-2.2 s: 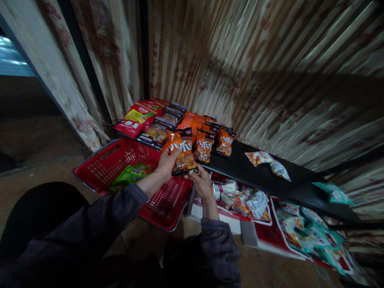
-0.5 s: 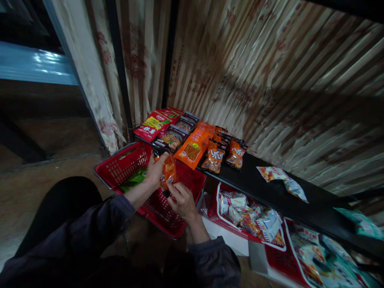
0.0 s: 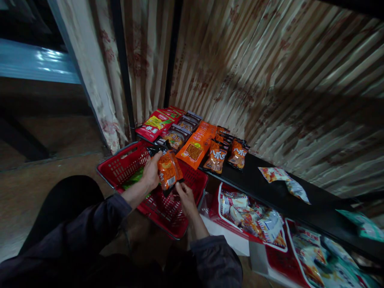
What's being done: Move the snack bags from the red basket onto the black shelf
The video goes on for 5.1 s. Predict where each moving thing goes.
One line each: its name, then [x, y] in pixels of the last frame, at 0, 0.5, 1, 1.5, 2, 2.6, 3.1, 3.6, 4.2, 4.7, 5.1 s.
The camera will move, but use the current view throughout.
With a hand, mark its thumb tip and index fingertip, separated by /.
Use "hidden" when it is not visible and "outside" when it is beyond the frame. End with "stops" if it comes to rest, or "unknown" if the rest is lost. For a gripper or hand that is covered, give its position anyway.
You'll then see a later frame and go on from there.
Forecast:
small orange snack bag with black trim: [169, 170] [170, 169] [170, 172] [171, 172] [172, 172] [177, 172] [177, 172] [173, 172] [170, 173] [177, 174] [183, 168]
left hand: [162, 152]/[161, 153] [165, 152]/[163, 152] [166, 152]/[162, 149] [165, 153]/[162, 149] [165, 154]/[160, 152] [166, 154]/[160, 151] [164, 156]/[160, 152] [162, 155]/[158, 152] [162, 157]/[159, 155] [167, 150]/[165, 153] [174, 157]/[169, 156]
right hand: [176, 183]/[175, 188] [178, 185]/[180, 182] [179, 185]/[182, 184] [182, 185]/[185, 183] [184, 185]/[187, 186] [194, 181]/[196, 187] [194, 180]/[199, 176] [189, 184]/[192, 173] [171, 194]/[179, 175] [179, 189]/[185, 174] [190, 184]/[190, 174]

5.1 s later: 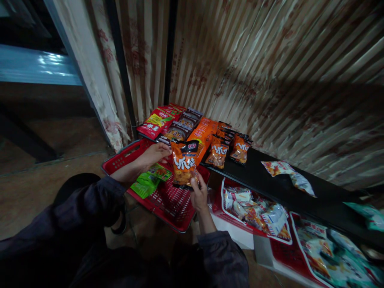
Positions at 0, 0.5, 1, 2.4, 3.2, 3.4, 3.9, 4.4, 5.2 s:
small orange snack bag with black trim: [184, 163] [204, 163] [241, 150] [240, 153] [241, 153] [240, 154] [242, 155] stops
left hand: [175, 152]/[171, 152] [200, 173]/[198, 162] unknown
right hand: [192, 178]/[192, 169] [209, 178]/[207, 169] [251, 163]/[250, 160] [248, 161]/[249, 161] [247, 160]/[246, 159] [247, 160]/[246, 159] [253, 162]/[252, 160] [257, 162]/[254, 160] [224, 158]/[221, 154]

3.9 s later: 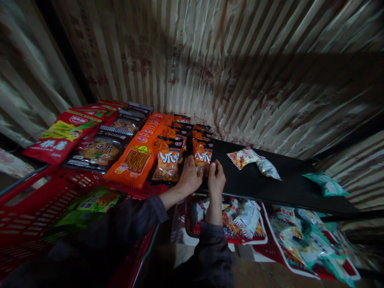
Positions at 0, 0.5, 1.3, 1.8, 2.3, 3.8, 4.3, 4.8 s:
small orange snack bag with black trim: [167, 162] [167, 162] [170, 157] stops
left hand: [199, 172]/[194, 156] [193, 191]/[194, 171] [164, 177]/[169, 162] [167, 173]/[171, 160] [165, 173]/[171, 160] [165, 178]/[170, 160] [165, 179]/[168, 160] [162, 177]/[168, 158]
right hand: [214, 164]/[215, 160] [216, 167]/[214, 162] [175, 172]/[173, 165] [173, 172]/[174, 161] [175, 172]/[174, 160] [174, 174]/[176, 161] [171, 169]/[181, 156] [171, 166]/[183, 155]

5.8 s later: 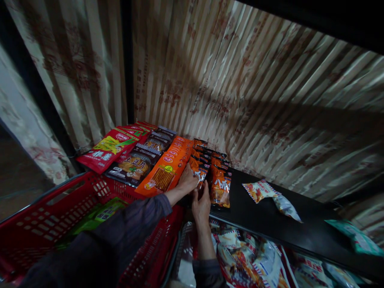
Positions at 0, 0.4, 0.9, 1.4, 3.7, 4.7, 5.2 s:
left hand: [196, 176]/[193, 165] [196, 175]/[193, 162] [196, 177]/[192, 163] [194, 186]/[189, 169] [86, 270]/[101, 259] unknown
right hand: [197, 189]/[205, 181] [197, 189]/[204, 180] [197, 190]/[205, 180] [196, 190]/[205, 181] [86, 283]/[94, 250] unknown

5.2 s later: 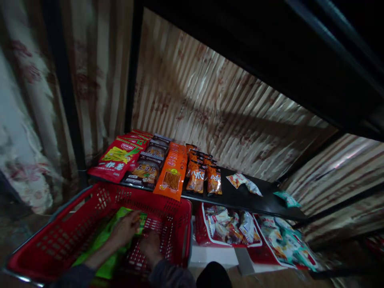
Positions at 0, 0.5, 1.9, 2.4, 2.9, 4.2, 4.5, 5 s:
left hand: [138, 219]/[143, 214] outside/[142, 282] [145, 260]/[150, 255] [137, 276]/[148, 271] [138, 270]/[144, 271] [144, 259]/[152, 254] [153, 218]/[158, 205] [159, 208]/[162, 194]
right hand: [140, 237]/[135, 234] [140, 263]/[134, 254] [148, 246]/[140, 241] [147, 263]/[138, 253] [145, 285]/[140, 277] [145, 279]/[141, 278] [174, 219]/[175, 209] [177, 204]/[176, 196]

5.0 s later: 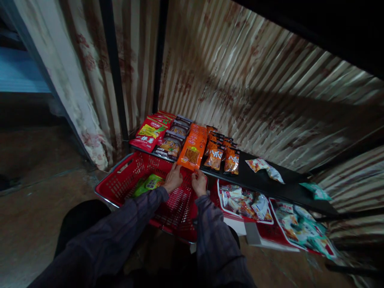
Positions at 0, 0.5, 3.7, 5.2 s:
left hand: [179, 175]/[182, 166] [179, 175]/[182, 165] [204, 200]/[204, 202] [224, 206]/[222, 200]
right hand: [194, 175]/[193, 169] [193, 176]/[194, 169] [199, 207]/[195, 198] unknown

